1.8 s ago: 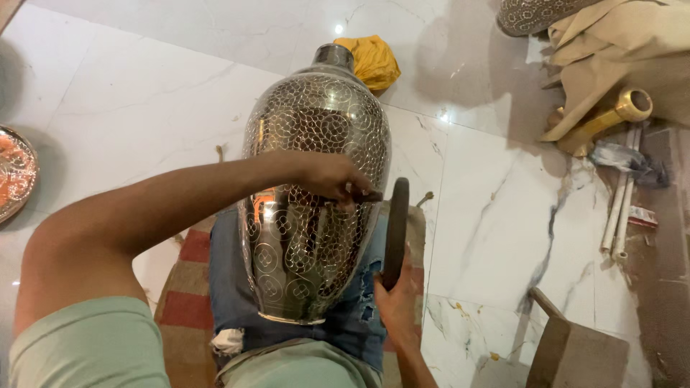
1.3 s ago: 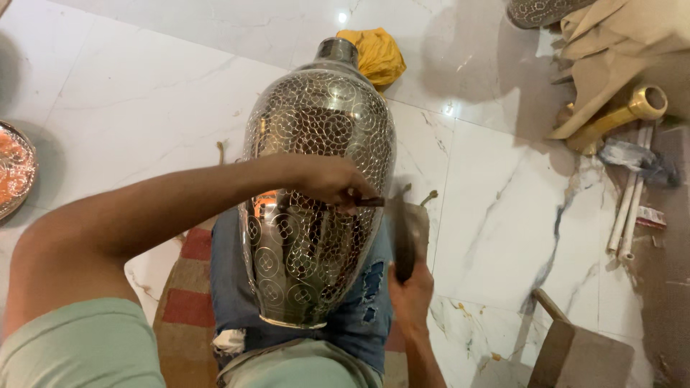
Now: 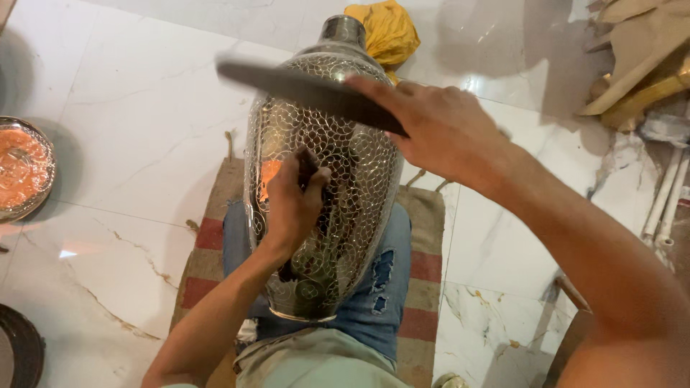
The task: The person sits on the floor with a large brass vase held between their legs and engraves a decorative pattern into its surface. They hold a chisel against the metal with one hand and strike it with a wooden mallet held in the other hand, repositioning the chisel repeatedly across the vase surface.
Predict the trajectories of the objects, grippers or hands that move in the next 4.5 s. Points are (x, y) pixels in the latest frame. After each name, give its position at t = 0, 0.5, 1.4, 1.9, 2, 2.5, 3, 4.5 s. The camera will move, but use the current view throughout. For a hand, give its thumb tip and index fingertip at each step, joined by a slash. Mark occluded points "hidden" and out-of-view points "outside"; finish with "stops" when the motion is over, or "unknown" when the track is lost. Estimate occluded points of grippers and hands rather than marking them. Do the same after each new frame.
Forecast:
small metal chisel: (307, 165) (347, 167) (372, 179) (363, 167) (356, 163) (323, 157) (341, 155) (186, 272)
long dark wooden mallet stick: (356, 105) (397, 143) (413, 214) (438, 187) (408, 172) (401, 111) (405, 124) hidden
left hand: (324, 170)/(311, 164) (345, 180)/(355, 172) (362, 191)/(378, 186) (355, 182)/(371, 170) (350, 179)/(362, 170) (340, 169)/(336, 148) (342, 172)/(353, 157) (203, 257)/(206, 247)
right hand: (411, 126)/(356, 87) (424, 183)/(420, 131) (408, 251)/(439, 211) (413, 220)/(442, 180) (422, 202)/(446, 156) (411, 156)/(416, 97) (405, 181)/(413, 119) (409, 235)/(405, 218)

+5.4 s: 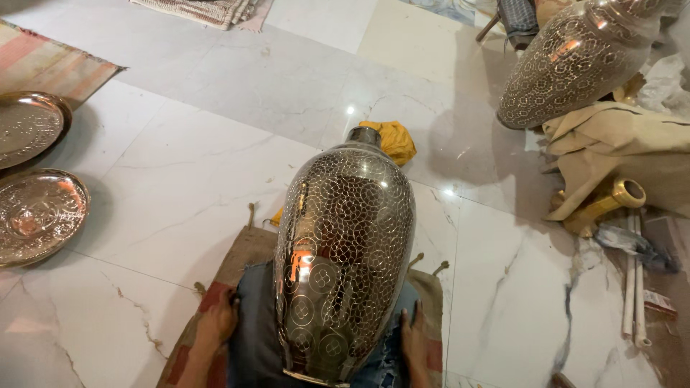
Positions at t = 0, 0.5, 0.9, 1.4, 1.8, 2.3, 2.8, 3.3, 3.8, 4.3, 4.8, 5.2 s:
small metal chisel: (232, 299) (235, 292) (250, 242) hidden hidden hidden hidden (235, 277) (223, 295) (353, 285) (357, 283) (359, 285)
long dark wooden mallet stick: hidden hidden hidden hidden hidden hidden hidden outside outside outside (407, 355) (481, 337)
left hand: (242, 294)/(231, 281) (237, 294)/(243, 268) (262, 223)/(263, 219) (282, 194)/(298, 203) (286, 195)/(307, 203) (284, 200)/(309, 209) (284, 202)/(302, 216) (249, 252)/(249, 254) (248, 292)/(236, 279) (360, 303)/(368, 274) (362, 305)/(381, 279) (357, 304)/(382, 287)
right hand: (402, 299)/(421, 289) (398, 284)/(417, 268) (405, 265)/(409, 249) (395, 232)/(384, 230) (391, 227)/(380, 226) (392, 220)/(381, 218) (392, 217)/(382, 216) (416, 286)/(432, 273) outside outside outside/(424, 347) (428, 352)/(470, 324)

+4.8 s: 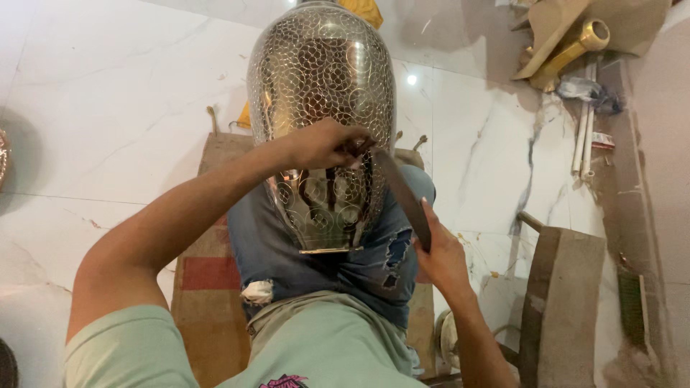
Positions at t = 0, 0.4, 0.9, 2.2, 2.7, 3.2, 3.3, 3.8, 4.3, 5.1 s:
small metal chisel: (356, 148) (359, 148) (333, 137) (367, 174) (355, 152) (315, 144) (313, 147) (347, 144) (363, 167) (327, 154)
long dark wooden mallet stick: (410, 209) (480, 174) (394, 101) (443, 221) (442, 174) (388, 116) (379, 117) (460, 108) (439, 200) (410, 151)
left hand: (365, 166)/(379, 139) (361, 166)/(382, 146) (341, 153)/(343, 132) (354, 185)/(377, 177) (351, 169)/(363, 153) (324, 156)/(320, 133) (324, 160)/(319, 137) (350, 162)/(359, 132) (356, 183)/(371, 172) (334, 167)/(336, 145)
right hand: (414, 240)/(426, 197) (431, 200)/(467, 167) (427, 148)/(404, 100) (395, 235)/(425, 217) (415, 203)/(443, 167) (402, 133)/(362, 85) (388, 129)/(355, 70) (422, 157)/(447, 113) (408, 227)/(432, 197) (413, 165)/(406, 108)

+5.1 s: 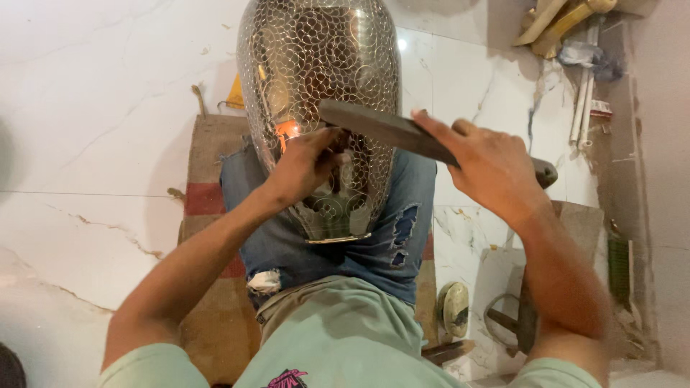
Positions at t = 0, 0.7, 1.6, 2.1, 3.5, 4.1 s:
small metal chisel: (337, 143) (345, 137) (374, 169) (335, 150) (367, 161) (326, 160)
long dark wooden mallet stick: (431, 141) (439, 134) (441, 205) (432, 151) (422, 176) (395, 116)
left hand: (346, 157)/(347, 133) (353, 152)/(353, 117) (367, 187)/(388, 172) (346, 164)/(345, 138) (368, 180)/(386, 155) (340, 170)/(331, 144)
right hand: (433, 155)/(429, 94) (441, 152)/(424, 93) (412, 229)/(445, 202) (450, 172)/(422, 126) (441, 210)/(442, 166) (419, 153)/(415, 90)

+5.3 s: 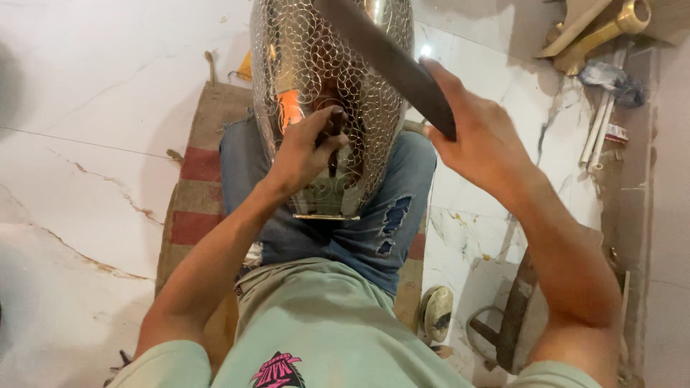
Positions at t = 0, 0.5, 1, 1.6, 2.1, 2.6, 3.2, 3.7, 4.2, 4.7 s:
small metal chisel: (333, 124) (367, 141) (320, 140) (303, 157) (323, 138) (356, 133) (379, 158) (362, 140) (328, 149) (319, 150)
long dark wooden mallet stick: (408, 75) (461, 148) (392, 110) (382, 136) (425, 122) (432, 127) (414, 185) (491, 130) (425, 130) (404, 133)
left hand: (344, 139)/(340, 111) (360, 157)/(377, 138) (333, 147)/(326, 126) (327, 151)/(312, 138) (341, 145)/(333, 125) (363, 151)/(366, 127) (367, 165)/(391, 149) (361, 153)/(372, 124) (343, 152)/(334, 133) (335, 151)/(322, 134)
right hand: (427, 126)/(434, 51) (437, 188)/(484, 146) (421, 126)/(370, 83) (405, 141)/(338, 113) (439, 131)/(380, 92) (446, 167)/(452, 109) (412, 216)/(435, 184) (442, 168)/(484, 131) (442, 136)/(390, 99) (427, 148)/(374, 104)

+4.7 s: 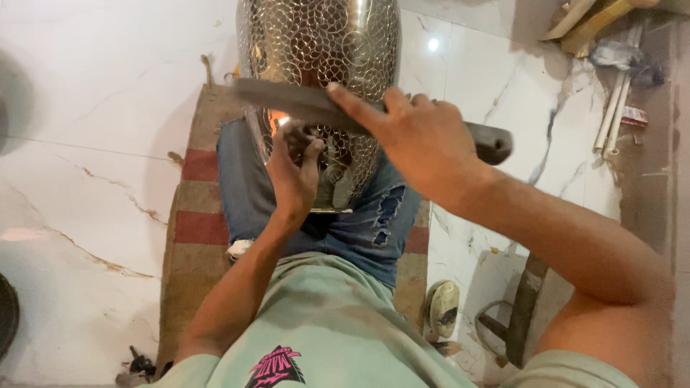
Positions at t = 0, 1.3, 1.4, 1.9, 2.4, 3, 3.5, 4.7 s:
small metal chisel: (296, 142) (366, 152) (370, 165) (341, 131) (322, 140) (303, 165) (314, 150) (350, 138)
long dark wooden mallet stick: (372, 119) (409, 166) (466, 197) (400, 162) (420, 138) (384, 143) (415, 122) (399, 165)
left hand: (314, 143)/(299, 126) (356, 168)/(379, 151) (354, 172)/(379, 164) (349, 148)/(355, 115) (335, 146)/(331, 122) (322, 153)/(305, 143) (332, 144)/(319, 127) (356, 154)/(363, 125)
right hand: (398, 133)/(337, 89) (413, 199)/(430, 164) (414, 205)/(465, 190) (407, 195)/(420, 148) (442, 153)/(398, 111) (395, 150)/(332, 128) (415, 124)/(357, 102) (413, 200)/(420, 154)

